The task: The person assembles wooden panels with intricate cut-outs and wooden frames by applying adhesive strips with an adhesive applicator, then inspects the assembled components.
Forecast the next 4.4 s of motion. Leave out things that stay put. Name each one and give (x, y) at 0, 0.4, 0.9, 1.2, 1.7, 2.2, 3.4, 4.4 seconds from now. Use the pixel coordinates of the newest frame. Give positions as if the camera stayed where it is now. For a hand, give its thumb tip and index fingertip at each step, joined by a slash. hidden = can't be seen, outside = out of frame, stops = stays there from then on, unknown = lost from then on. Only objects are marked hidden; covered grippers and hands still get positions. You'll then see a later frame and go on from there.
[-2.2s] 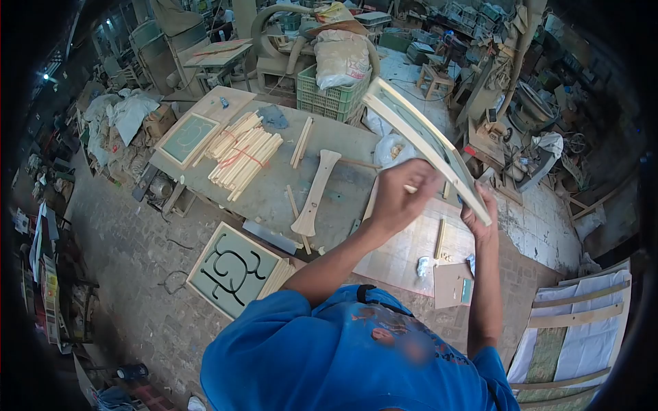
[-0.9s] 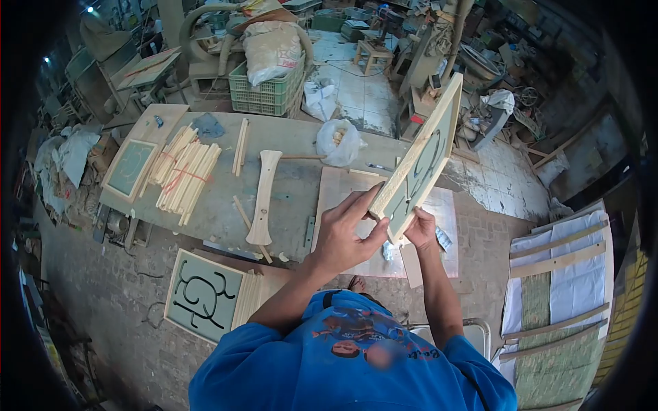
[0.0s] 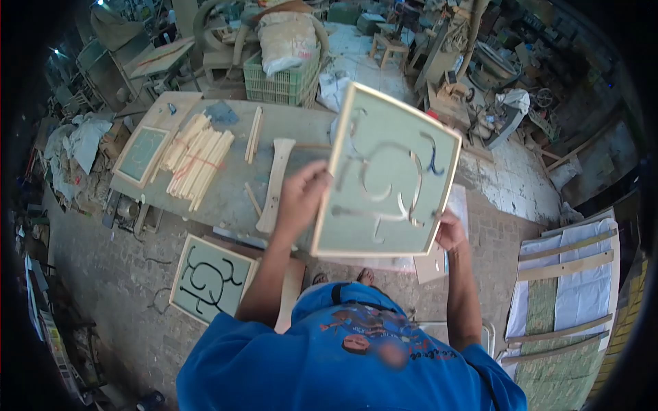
wood-framed green panel with cut-out pattern: (386, 175) (375, 138) (375, 115) (365, 115) (381, 123) (414, 146) (382, 161) (336, 178)
left hand: (328, 178)/(331, 166) (292, 121)/(303, 126) (295, 100)/(305, 104) (292, 103)/(298, 108) (292, 108)/(311, 104) (400, 166)/(352, 111) (332, 185)/(323, 139) (273, 203)/(271, 173)
right hand: (439, 217)/(428, 198) (463, 129)/(445, 129) (455, 109)/(434, 117) (447, 110)/(431, 115) (461, 108)/(443, 111) (467, 119)/(455, 126) (464, 144)/(450, 146) (420, 172)/(406, 169)

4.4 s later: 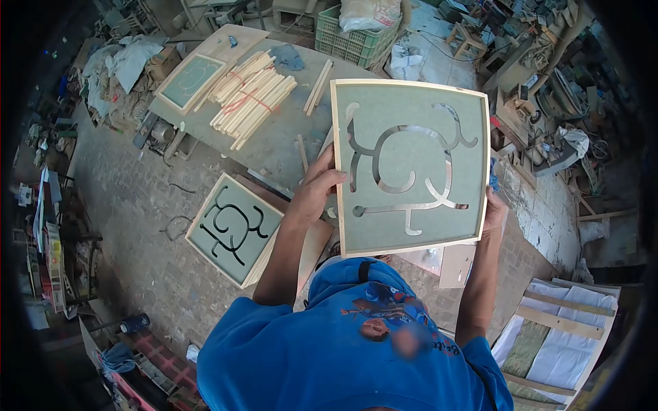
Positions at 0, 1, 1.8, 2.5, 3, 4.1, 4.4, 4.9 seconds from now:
wood-framed green panel with cut-out pattern: (411, 166) (348, 207) (156, 349) (189, 356) (164, 336) (331, 333) (345, 339) (353, 328)
left hand: (342, 175)/(345, 139) (300, 235)/(296, 199) (170, 395)/(160, 382) (183, 374)/(185, 371) (164, 364)/(159, 357) (211, 335)/(237, 312) (230, 347)/(256, 320) (242, 338)/(274, 314)
right hand: (489, 188)/(476, 178) (443, 192)/(419, 196) (366, 260)/(370, 271) (310, 320)/(307, 324) (286, 314)/(283, 317) (424, 321)/(410, 294) (438, 313)/(420, 296) (450, 298)/(430, 289)

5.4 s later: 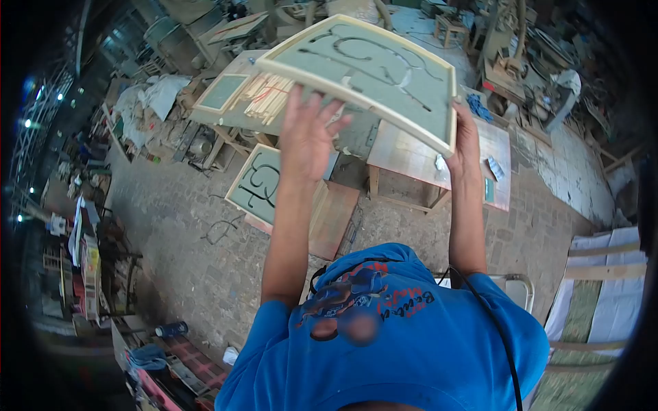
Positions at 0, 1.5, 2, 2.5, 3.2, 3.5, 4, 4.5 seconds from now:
wood-framed green panel with cut-out pattern: (370, 72) (301, 89) (309, 74) (317, 56) (316, 51) (308, 79) (288, 110) (274, 115)
left hand: (302, 95)/(305, 73) (333, 122)/(264, 95) (298, 140)/(301, 136) (296, 123)/(292, 103) (297, 148)/(291, 121) (288, 169)/(289, 144) (286, 189)/(293, 169) (279, 192)/(281, 171)
right hand: (454, 103)/(441, 97) (389, 111)/(376, 108) (393, 92)/(383, 80) (388, 101)/(392, 76) (392, 117)/(396, 85) (421, 106)/(439, 70) (382, 134)/(426, 77) (374, 138)/(393, 98)

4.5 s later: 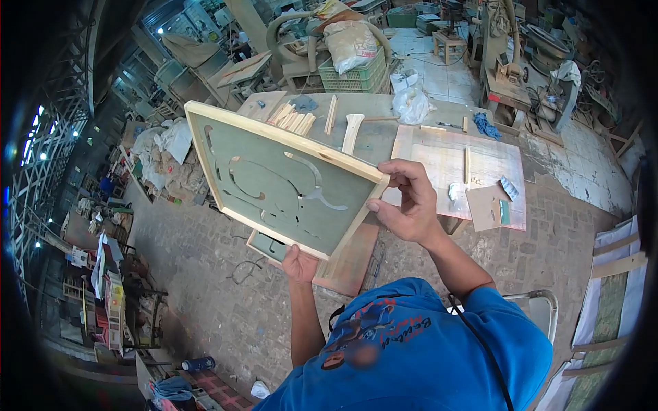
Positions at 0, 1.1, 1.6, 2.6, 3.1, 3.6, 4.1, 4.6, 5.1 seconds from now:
wood-framed green panel with cut-out pattern: (280, 180) (262, 194) (261, 215) (263, 207) (279, 208) (277, 209) (271, 208) stops
left hand: (294, 246)/(295, 224) (276, 257)/(274, 237) (280, 262)/(280, 244) (274, 273)/(271, 254) (268, 279)/(267, 260) (260, 281)/(259, 263) stops
right hand: (371, 204)/(384, 163) (357, 205)/(354, 180) (343, 221)/(338, 198) (343, 215)/(337, 189) (347, 199)/(344, 179) (349, 197)/(354, 175) (351, 195)/(356, 174) stops

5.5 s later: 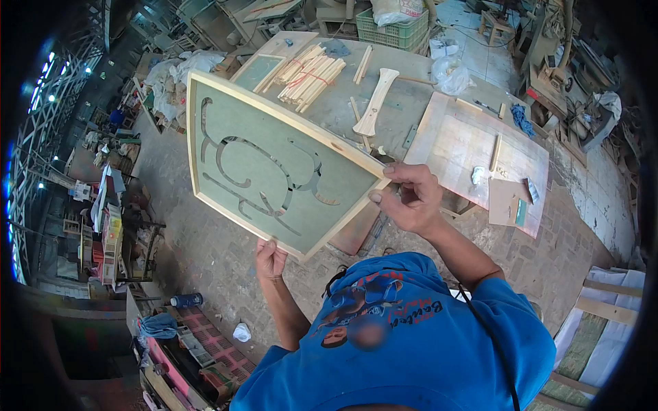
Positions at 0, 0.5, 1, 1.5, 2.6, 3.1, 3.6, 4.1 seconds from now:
wood-framed green panel with cut-out pattern: (276, 164) (275, 184) (332, 180) (450, 151) (341, 189) (326, 265) (337, 257) (346, 253)
left hand: (273, 242)/(271, 216) (302, 232)/(302, 213) (357, 266)/(365, 250) (359, 108)/(374, 87) (309, 193)/(300, 190) (314, 271)/(308, 267) (328, 262)/(324, 257) (337, 242)/(332, 239)
right hand: (374, 195)/(387, 171) (377, 208)/(397, 167) (426, 182)/(427, 160) (515, 153)/(512, 141) (446, 152)/(448, 168) (406, 236)/(403, 227) (406, 229)/(403, 221) (416, 227)/(414, 221)

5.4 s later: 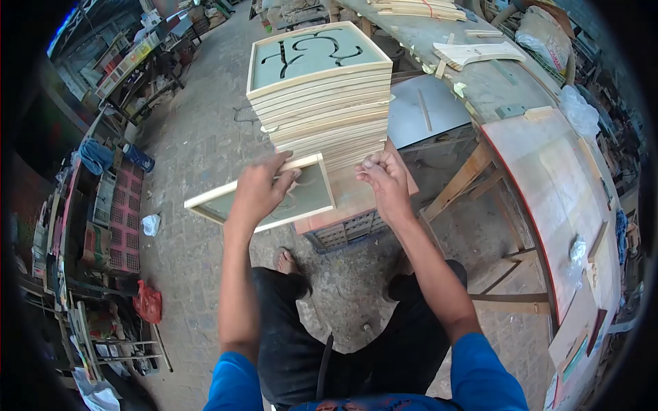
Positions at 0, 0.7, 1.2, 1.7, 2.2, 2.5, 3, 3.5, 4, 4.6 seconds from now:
wood-framed green panel with cut-out pattern: (269, 195) (283, 188) (271, 185) (264, 186) (278, 188) stops
left hand: (294, 173)/(288, 157) (305, 176)/(297, 158) (301, 174)/(294, 155) (300, 175)/(294, 157) (302, 189)/(298, 175) (299, 190)/(299, 179) (293, 185)/(293, 177) (285, 185)/(285, 179) (300, 189)/(295, 183) (297, 188)/(295, 179)
right hand: (372, 161)/(370, 160) (358, 180)/(359, 184) (350, 170)/(348, 181) (345, 178)/(323, 175) (351, 188)/(307, 180) (345, 188)/(305, 184) (339, 199)/(301, 187) (334, 193)/(334, 194) (331, 189)/(330, 191) (330, 189)/(331, 191)

